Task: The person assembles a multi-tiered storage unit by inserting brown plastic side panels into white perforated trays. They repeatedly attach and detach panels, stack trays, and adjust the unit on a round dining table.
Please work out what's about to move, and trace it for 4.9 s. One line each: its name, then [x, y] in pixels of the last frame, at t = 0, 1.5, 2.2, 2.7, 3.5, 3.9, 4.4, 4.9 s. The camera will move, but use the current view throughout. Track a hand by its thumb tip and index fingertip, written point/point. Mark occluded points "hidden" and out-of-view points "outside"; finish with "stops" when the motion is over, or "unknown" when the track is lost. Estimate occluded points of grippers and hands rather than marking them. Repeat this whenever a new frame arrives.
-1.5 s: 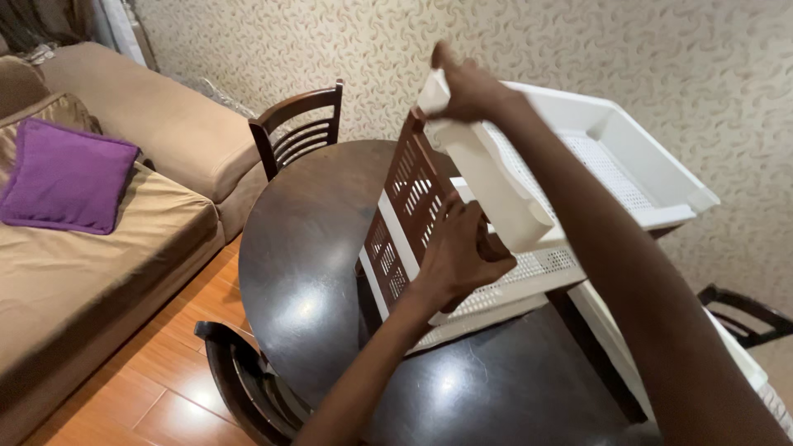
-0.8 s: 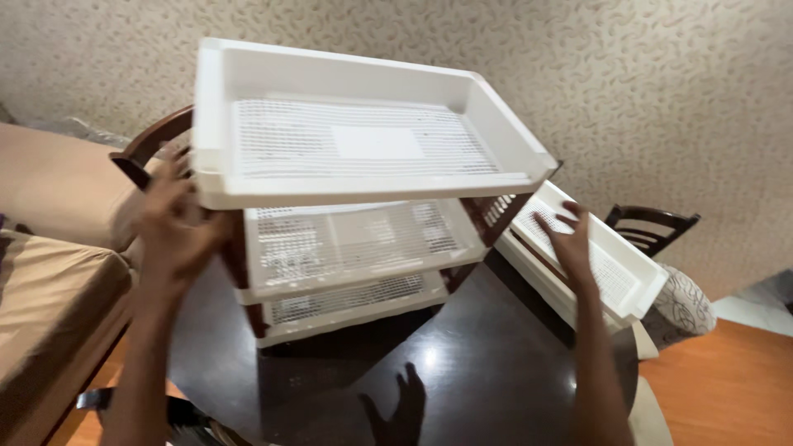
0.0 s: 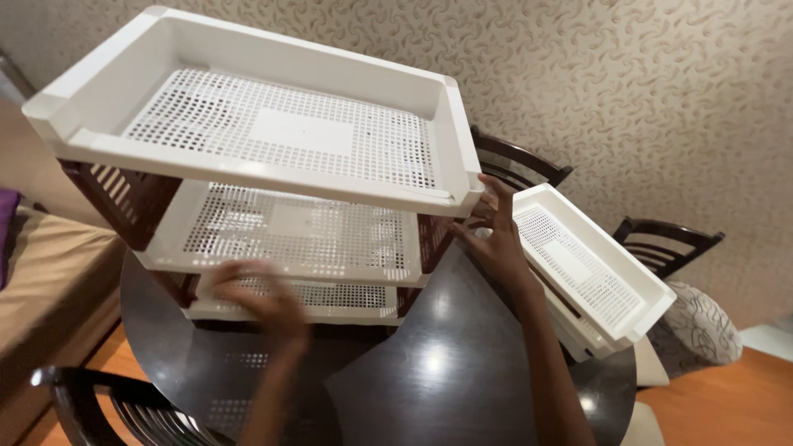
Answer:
white perforated tray: [297, 124] [328, 117] [325, 116] [325, 112] [322, 107] [320, 102] [323, 105] [310, 123]
brown slotted side panel: [436, 238] [425, 219] [423, 219] [422, 212] [421, 213] [417, 214] [431, 209] [398, 247]
white and brown tiered rack: [295, 235] [312, 224] [316, 225] [319, 223] [322, 221] [317, 220] [327, 225] [309, 260]
left hand: [257, 258]/[239, 257] [445, 206]/[437, 228] [442, 206]/[436, 215] [445, 201]/[433, 197] [446, 202]/[435, 191] [442, 203]/[432, 201] [440, 212]/[428, 195] [392, 264]/[383, 248]
right hand: [449, 225]/[485, 175] [427, 155]/[453, 179] [430, 141]/[451, 172] [428, 138]/[447, 169] [420, 136]/[440, 168] [422, 147]/[440, 171] [503, 163]/[499, 153] [499, 131]/[464, 130]

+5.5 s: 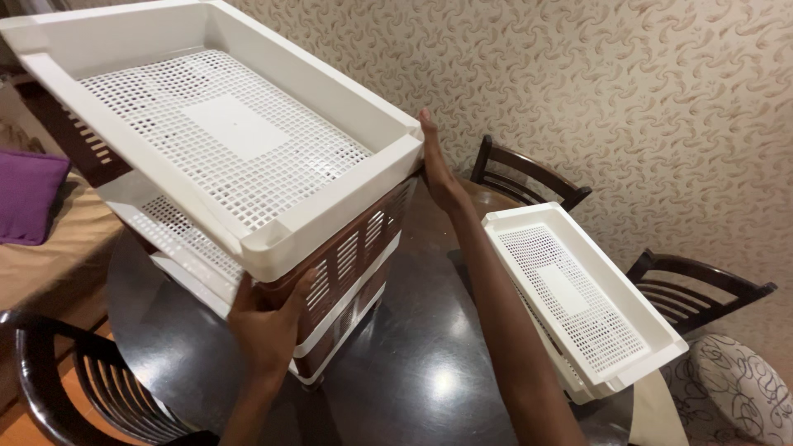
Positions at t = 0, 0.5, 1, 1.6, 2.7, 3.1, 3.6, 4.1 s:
white perforated tray: [233, 126] [231, 132] [227, 132] [231, 131] [235, 123] [234, 116] [366, 67] [630, 119]
brown slotted side panel: [347, 254] [341, 263] [338, 265] [338, 265] [331, 290] [331, 290] [331, 290] [356, 249]
white and brown tiered rack: [223, 260] [256, 304] [307, 342] [304, 349] [282, 336] [282, 336] [282, 336] [253, 241]
left hand: [309, 280]/[279, 261] [459, 140]/[453, 100] [419, 176]/[406, 158] [425, 170]/[414, 157] [440, 144]/[422, 119] [470, 108]/[443, 102] [230, 102]/[92, 66] [366, 274]/[324, 227]
right hand: [429, 120]/[427, 115] [425, 164]/[397, 169] [422, 170]/[399, 184] [422, 174]/[405, 191] [337, 211]/[353, 192] [336, 173]/[397, 188] [509, 207]/[483, 179] [623, 276]/[687, 276]

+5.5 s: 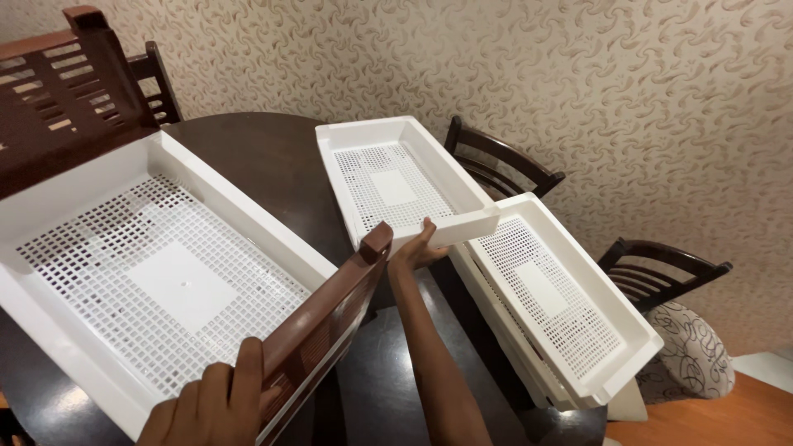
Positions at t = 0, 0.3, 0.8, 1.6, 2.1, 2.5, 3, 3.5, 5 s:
white perforated tray: [399, 183] [384, 186] [368, 198] [353, 205] [361, 217] stops
brown slotted side panel: [325, 325] [328, 322] [326, 334] [331, 332] [308, 360] [289, 396] [299, 378] [306, 382] [322, 361]
white and brown tiered rack: [182, 285] [187, 284] [185, 283] [186, 286] [153, 311] [147, 326] [140, 320] [177, 294] [168, 332]
left hand: [277, 395]/[249, 340] [278, 407]/[256, 355] [274, 393]/[252, 358] [278, 397]/[259, 360] outside outside/[213, 425] outside/[248, 424] [272, 432]/[272, 400] outside/[241, 419]
right hand: [428, 220]/[447, 240] [411, 221]/[419, 238] [385, 246]/[396, 231] [384, 239]/[381, 239] [424, 268]/[375, 248] [388, 288]/[395, 247] outside/[275, 373] [218, 440]/[316, 392] outside

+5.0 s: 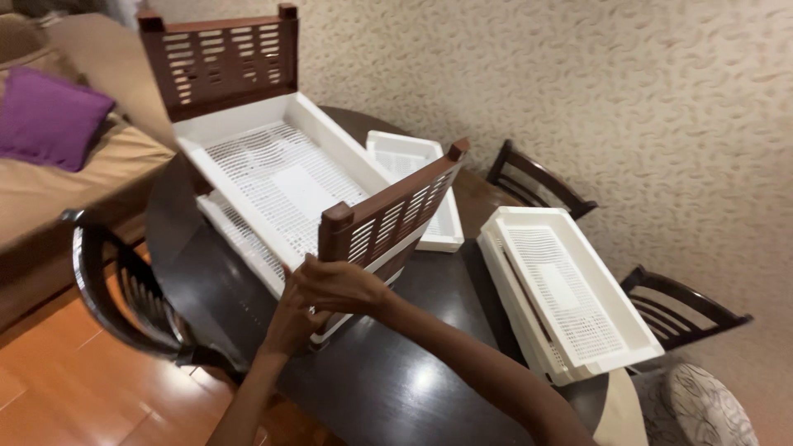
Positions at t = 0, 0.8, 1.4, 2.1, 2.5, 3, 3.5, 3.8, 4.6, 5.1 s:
brown slotted side panel: [394, 221] [392, 219] [394, 218] [396, 217] [395, 219] [400, 210] [399, 209] [369, 219] [317, 234] [330, 228]
white and brown tiered rack: [301, 192] [300, 197] [301, 202] [302, 198] [300, 197] [304, 195] [305, 194] [287, 199] [273, 198] [282, 198]
left hand: [335, 307]/[325, 268] [341, 290]/[327, 275] [346, 286]/[332, 275] [347, 283]/[332, 275] [344, 279]/[331, 274] [348, 281]/[332, 274] [350, 275]/[340, 269] [322, 290]/[314, 285] [318, 320]/[290, 325] [384, 281]/[383, 258]
right hand: [317, 280]/[307, 279] [302, 235]/[336, 222] [308, 225]/[338, 214] [319, 228]/[348, 222] [322, 231]/[348, 212] [332, 195]/[357, 192] [323, 196]/[348, 190] [449, 177]/[450, 168] [403, 204]/[385, 223] [418, 207]/[389, 216]

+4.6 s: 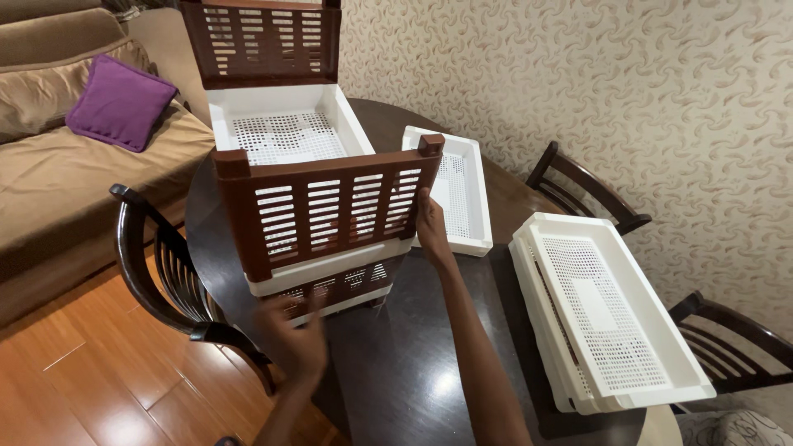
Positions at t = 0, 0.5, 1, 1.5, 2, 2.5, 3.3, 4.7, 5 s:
brown slotted side panel: [337, 213] [350, 207] [340, 214] [347, 212] [351, 218] [347, 217] [345, 218] [319, 219] [327, 212]
left hand: [325, 293]/[298, 295] [397, 265]/[398, 241] [400, 268]/[396, 241] [399, 265]/[397, 243] [398, 268]/[398, 244] [400, 267]/[398, 243] [399, 267]/[399, 254] [399, 254]/[394, 239] [392, 254]/[391, 239]
right hand: [425, 189]/[407, 209] [440, 193]/[411, 201] [430, 194]/[408, 208] [435, 194]/[411, 206] [447, 198]/[416, 201] [451, 194]/[421, 189] [449, 188]/[423, 183] [426, 192]/[415, 209] [426, 187]/[410, 208]

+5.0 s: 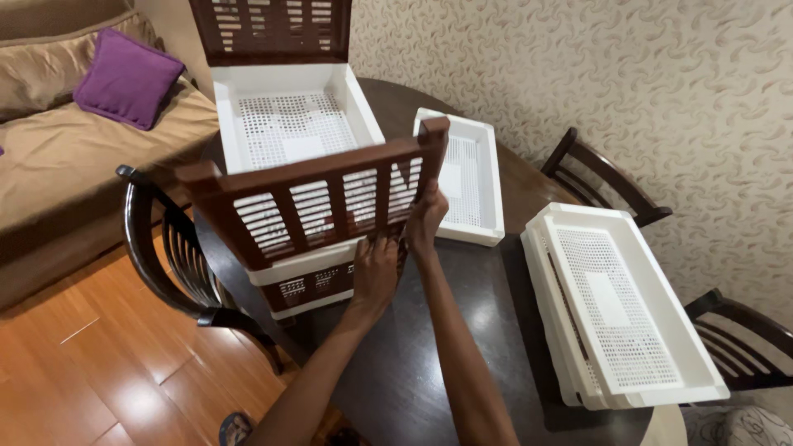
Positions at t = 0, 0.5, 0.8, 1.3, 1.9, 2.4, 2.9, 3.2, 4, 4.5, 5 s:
brown slotted side panel: [328, 204] [326, 113] [474, 148] [427, 256] [458, 256] [506, 201] [451, 174] [454, 181] [432, 137] stops
white and brown tiered rack: [305, 161] [311, 173] [307, 169] [308, 168] [308, 168] [308, 168] [310, 162] [313, 167] [321, 175] [347, 176] [330, 161]
left hand: [395, 249]/[395, 233] [403, 248]/[403, 227] [391, 237]/[393, 220] [392, 219]/[415, 210] [420, 238]/[438, 234] [350, 258]/[343, 231] [322, 277]/[333, 247] [327, 288]/[335, 257] [365, 290]/[347, 276] [429, 279]/[404, 283] [304, 158]/[315, 162]
right hand: [432, 181]/[415, 202] [460, 126]/[434, 156] [544, 236]/[504, 229] [443, 338]/[457, 332] [462, 351]/[445, 340] [509, 269]/[499, 267] [449, 198]/[448, 197] [450, 200]/[443, 208] [441, 264]/[430, 265] [489, 257]/[471, 258] [484, 207]/[487, 210]

